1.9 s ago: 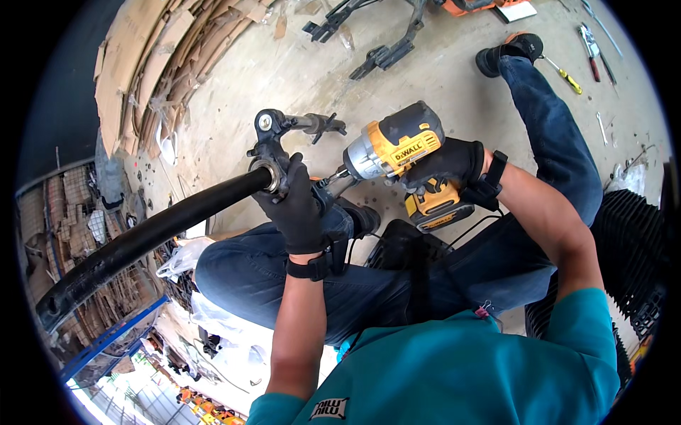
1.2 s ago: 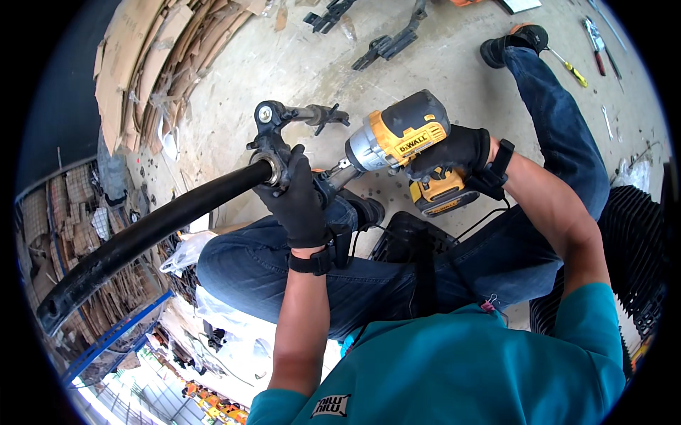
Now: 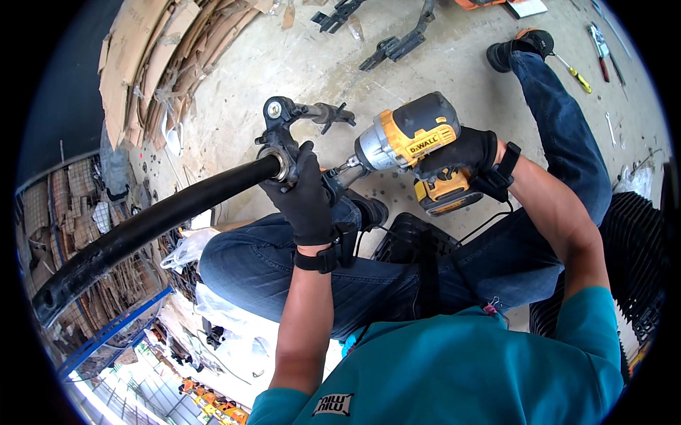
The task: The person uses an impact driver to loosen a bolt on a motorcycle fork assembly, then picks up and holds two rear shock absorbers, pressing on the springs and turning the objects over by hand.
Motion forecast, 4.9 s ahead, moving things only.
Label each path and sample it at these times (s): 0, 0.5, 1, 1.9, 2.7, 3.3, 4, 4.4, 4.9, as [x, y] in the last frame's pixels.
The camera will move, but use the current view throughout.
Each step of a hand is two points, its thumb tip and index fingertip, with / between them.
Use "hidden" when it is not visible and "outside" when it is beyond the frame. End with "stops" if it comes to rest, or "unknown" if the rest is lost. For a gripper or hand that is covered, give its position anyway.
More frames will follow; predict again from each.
yellow DeWalt impact driver: [414, 137] [416, 132] [426, 91] [395, 78] [393, 81] stops
left hand: [311, 154]/[278, 146] [311, 151]/[281, 143] [316, 145]/[280, 135] [318, 154]/[272, 138] [318, 156]/[272, 138] [321, 157]/[278, 138] [325, 165]/[300, 156] [323, 162]/[285, 148] [326, 168]/[282, 149]
right hand: [422, 168]/[404, 155] [424, 161]/[408, 153] [424, 129]/[405, 114] [395, 117]/[376, 110] [394, 119]/[374, 114] [396, 118]/[376, 111] [396, 119]/[376, 105] [397, 121]/[379, 108] [396, 123]/[378, 112]

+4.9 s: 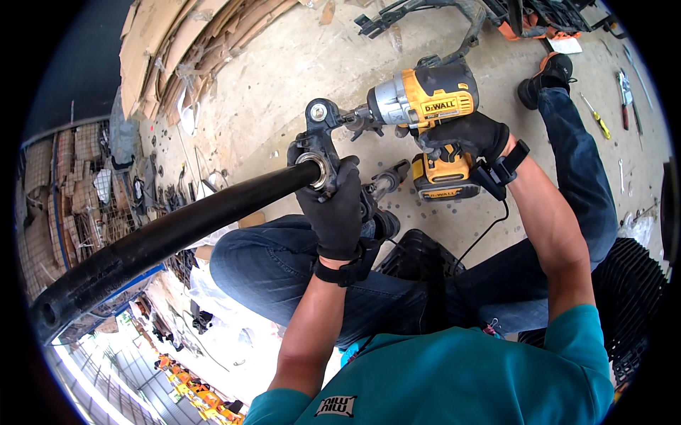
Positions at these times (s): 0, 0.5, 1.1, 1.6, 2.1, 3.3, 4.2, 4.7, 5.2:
yellow DeWalt impact driver: [430, 101] [434, 105] [448, 105] [444, 107] [444, 111] [436, 105] stops
left hand: [354, 172]/[311, 146] [355, 174]/[309, 144] [350, 162]/[304, 137] [354, 168]/[307, 140] [355, 174]/[317, 149] [357, 173]/[332, 156] [360, 179]/[340, 164] [358, 175]/[335, 156] [358, 176]/[335, 155]
right hand: [427, 139]/[411, 125] [431, 142]/[414, 126] [442, 139]/[423, 124] [438, 145]/[419, 127] [438, 148]/[421, 128] [436, 140]/[421, 133] [436, 149]/[415, 137] stops

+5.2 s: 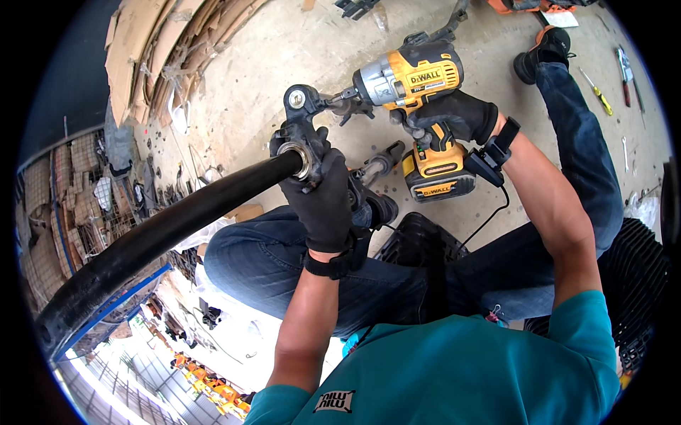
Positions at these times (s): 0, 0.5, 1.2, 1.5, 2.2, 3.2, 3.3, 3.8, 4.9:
yellow DeWalt impact driver: [416, 79] [414, 81] [417, 82] [416, 86] [418, 81] [527, 78] [531, 72] [531, 92] [528, 112]
black motorcycle fork assembly: [295, 160] [294, 162] [296, 158] [296, 162] [297, 159] [313, 140] [313, 141] [316, 142] [329, 123]
left hand: [336, 154]/[310, 136] [338, 156]/[309, 137] [337, 152]/[307, 135] [338, 157]/[307, 137] [340, 155]/[304, 133] [347, 145]/[305, 124] [346, 144]/[305, 125] [352, 145]/[301, 126] [364, 140]/[309, 123]
right hand: [416, 120]/[394, 112] [412, 115]/[395, 109] [417, 120]/[396, 111] [418, 122]/[398, 113] [418, 119]/[398, 107] [510, 85]/[518, 68] [518, 75]/[529, 60] [511, 92]/[531, 79] [371, 152]/[358, 107]

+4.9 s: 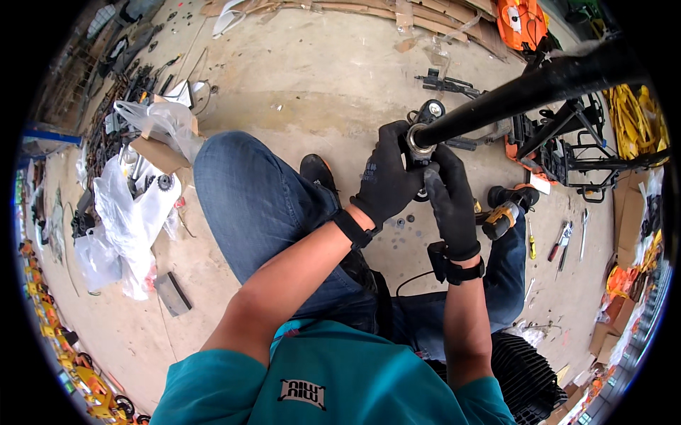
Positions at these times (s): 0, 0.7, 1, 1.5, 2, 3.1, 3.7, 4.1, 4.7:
black motorcycle fork assembly: [420, 139] [430, 140] [436, 136] [419, 138] [388, 131] [403, 139] [405, 139] [403, 139] [409, 140]
left hand: [433, 166]/[410, 127] [409, 149]/[409, 111] [461, 139]/[458, 79] [461, 111]/[470, 57] [389, 150]/[406, 119] [399, 155]/[419, 129] [397, 151]/[416, 126] [399, 152]/[417, 126] [396, 153]/[409, 125]
right hand: [431, 176]/[443, 147] [413, 181]/[433, 153] [406, 181]/[438, 152] [389, 195]/[414, 168] [387, 192]/[399, 177] [392, 195]/[401, 177] [393, 195]/[403, 177] [391, 195]/[402, 177] [394, 198]/[420, 166]

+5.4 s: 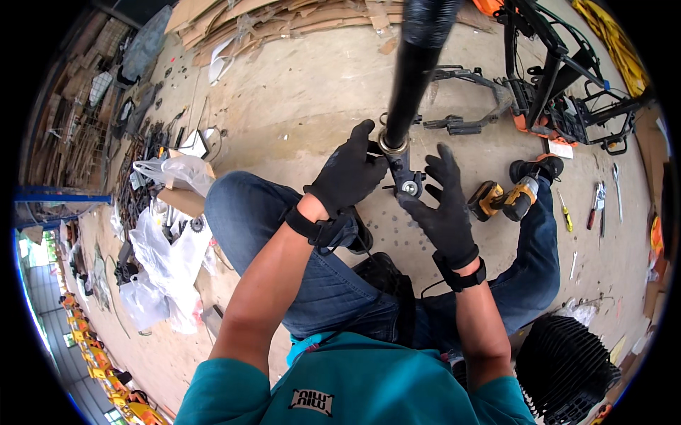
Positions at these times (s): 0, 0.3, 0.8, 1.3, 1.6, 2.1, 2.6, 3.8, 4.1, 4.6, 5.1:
black motorcycle fork assembly: [394, 143] [390, 144] [410, 147] [453, 144] [444, 144] [435, 132] [410, 137] [396, 132] stops
small black cap: hidden hidden hidden [430, 216] [430, 216] [438, 197] [447, 174] [417, 103] [402, 108] stops
left hand: [381, 163]/[375, 124] [374, 160]/[366, 117] [459, 100]/[466, 54] [422, 75]/[443, 49] [413, 97]/[439, 50] [412, 115]/[426, 63] [402, 149]/[412, 84] [414, 140]/[404, 98] [412, 143]/[408, 96] stops
right hand: [399, 201]/[441, 147] [388, 192]/[419, 153] [402, 206]/[424, 158] [450, 223]/[447, 227] [449, 228]/[448, 232] [426, 223]/[431, 218] [439, 170]/[439, 169] [424, 106]/[417, 104] [412, 104]/[410, 102] [407, 103]/[408, 101] [400, 101]/[403, 107]

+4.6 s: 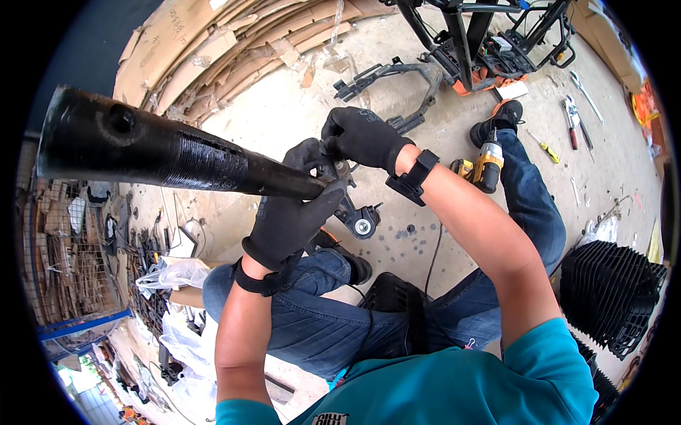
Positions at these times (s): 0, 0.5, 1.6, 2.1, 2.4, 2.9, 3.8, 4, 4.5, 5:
small black cap: [411, 228] [411, 228] [411, 228] [411, 228] [411, 228] [411, 228] [408, 185] [405, 204] [401, 210] [385, 216]
right hand: [331, 142]/[332, 138] [324, 144]/[331, 145] [326, 148]/[330, 157] [324, 153]/[332, 159] [372, 149]/[370, 161] [413, 226]/[422, 218] [407, 196]/[400, 178] [409, 217]/[398, 192] [408, 222]/[394, 198] [394, 221]/[385, 211]

